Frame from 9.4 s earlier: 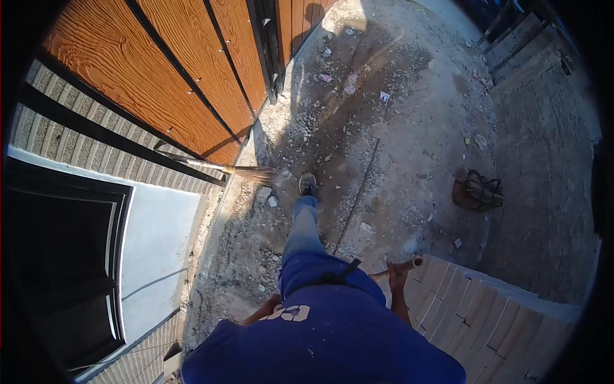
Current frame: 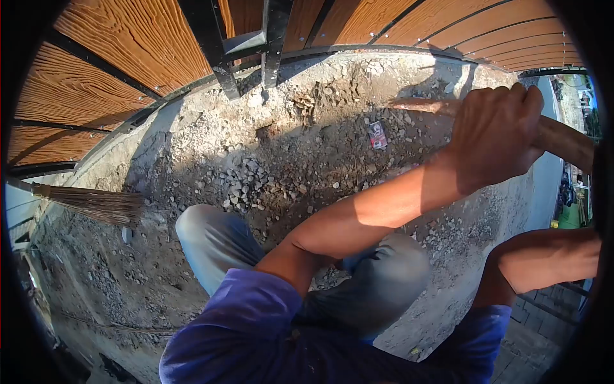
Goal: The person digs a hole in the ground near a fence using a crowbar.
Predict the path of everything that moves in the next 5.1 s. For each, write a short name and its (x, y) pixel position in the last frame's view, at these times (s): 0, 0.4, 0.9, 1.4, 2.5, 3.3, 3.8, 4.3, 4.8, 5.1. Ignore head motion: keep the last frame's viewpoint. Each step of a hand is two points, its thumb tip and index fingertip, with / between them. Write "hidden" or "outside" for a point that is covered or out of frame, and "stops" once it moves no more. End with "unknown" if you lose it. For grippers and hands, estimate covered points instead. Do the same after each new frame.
rusty metal crowbar: (499, 125) (424, 161) (445, 92) (461, 156) (426, 78) (400, 158) (443, 93) (398, 48) (412, 152) (475, 128)
left hand: (526, 140)/(518, 117) (387, 156)/(382, 149) (409, 88)/(403, 86) (425, 154)/(417, 147) (394, 83)/(387, 79) (365, 165)/(360, 160) (407, 87)/(393, 78) (374, 87)/(349, 65) (372, 157)/(366, 150) (468, 129)/(467, 120)

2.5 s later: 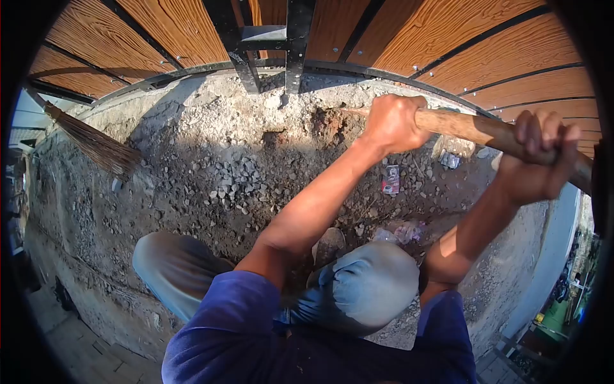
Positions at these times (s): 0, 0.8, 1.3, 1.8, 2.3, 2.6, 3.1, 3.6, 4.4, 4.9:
rusty metal crowbar: (456, 125) (403, 212) (473, 150) (438, 87) (417, 210) (498, 205) (411, 101) (415, 80) (499, 174) (400, 164)
left hand: (419, 124)/(413, 118) (364, 207)/(361, 200) (433, 132)/(420, 118) (399, 125)/(379, 92) (373, 201)/(369, 192) (489, 204)/(492, 192) (363, 123)/(347, 96) (380, 104)/(366, 95) (489, 176)/(491, 165) (365, 156)/(359, 145)
right hand: (569, 131)/(560, 145) (454, 200)/(447, 208) (557, 170)/(548, 187) (477, 59)/(473, 67) (466, 202)/(463, 210) unknown

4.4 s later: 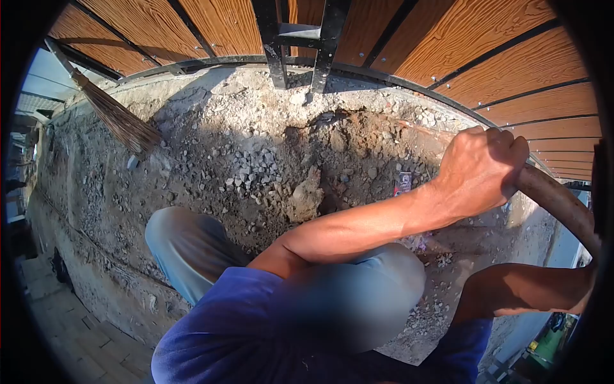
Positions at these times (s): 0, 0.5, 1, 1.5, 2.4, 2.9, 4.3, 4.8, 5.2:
rusty metal crowbar: (504, 169) (414, 164) (479, 146) (407, 209) (405, 193) (389, 128) (391, 192) (384, 158) (368, 179)
left hand: (495, 171)/(496, 160) (382, 156)/(377, 145) (478, 145)/(471, 138) (366, 197)/(363, 187) (366, 193)/(361, 186) (359, 118)/(352, 116) (345, 192)/(345, 179) (343, 158)/(344, 138) (338, 182)/(333, 175)

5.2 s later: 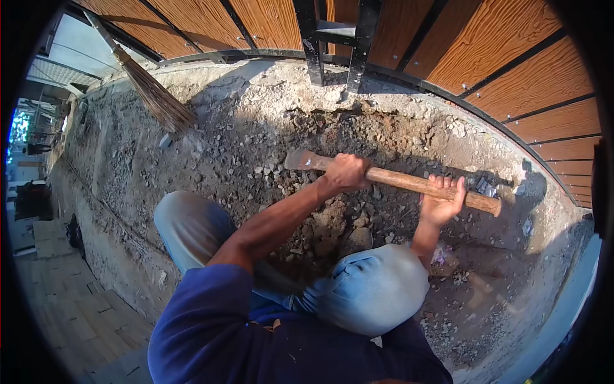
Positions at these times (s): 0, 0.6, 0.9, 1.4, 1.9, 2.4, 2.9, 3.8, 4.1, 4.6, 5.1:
rusty metal crowbar: (393, 179) (398, 194) (448, 173) (340, 73) (342, 131) (374, 91) (360, 172) (383, 198) (458, 178) (444, 221) (481, 190)
left hand: (364, 180)/(360, 172) (377, 187)/(376, 177) (418, 172)/(411, 157) (318, 94)/(312, 93) (364, 135)/(345, 126) (353, 109)/(341, 94) (330, 180)/(328, 175) (355, 202)/(357, 194) (421, 161)/(423, 148) (396, 199)/(396, 192) (462, 167)/(457, 162)
right hand: (464, 180)/(455, 187) (451, 206)/(444, 210) (575, 209)/(565, 194) (339, 47)/(347, 55) unknown

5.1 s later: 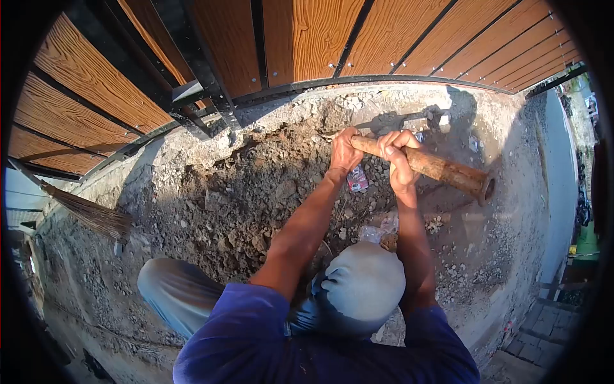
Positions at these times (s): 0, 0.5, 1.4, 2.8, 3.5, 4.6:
rusty metal crowbar: (389, 151) (456, 166) (447, 158) (398, 214) (400, 224) (412, 214)
left hand: (365, 139)/(358, 137) (437, 165)/(423, 159) (416, 152)/(408, 149) (361, 211)/(360, 203) (368, 208)/(366, 204) (371, 210)/(373, 201)
right hand: (388, 147)/(395, 153) (553, 152)/(539, 163) (541, 151)/(528, 167) (390, 211)/(398, 213) (375, 232)/(385, 227) (411, 216)/(421, 215)

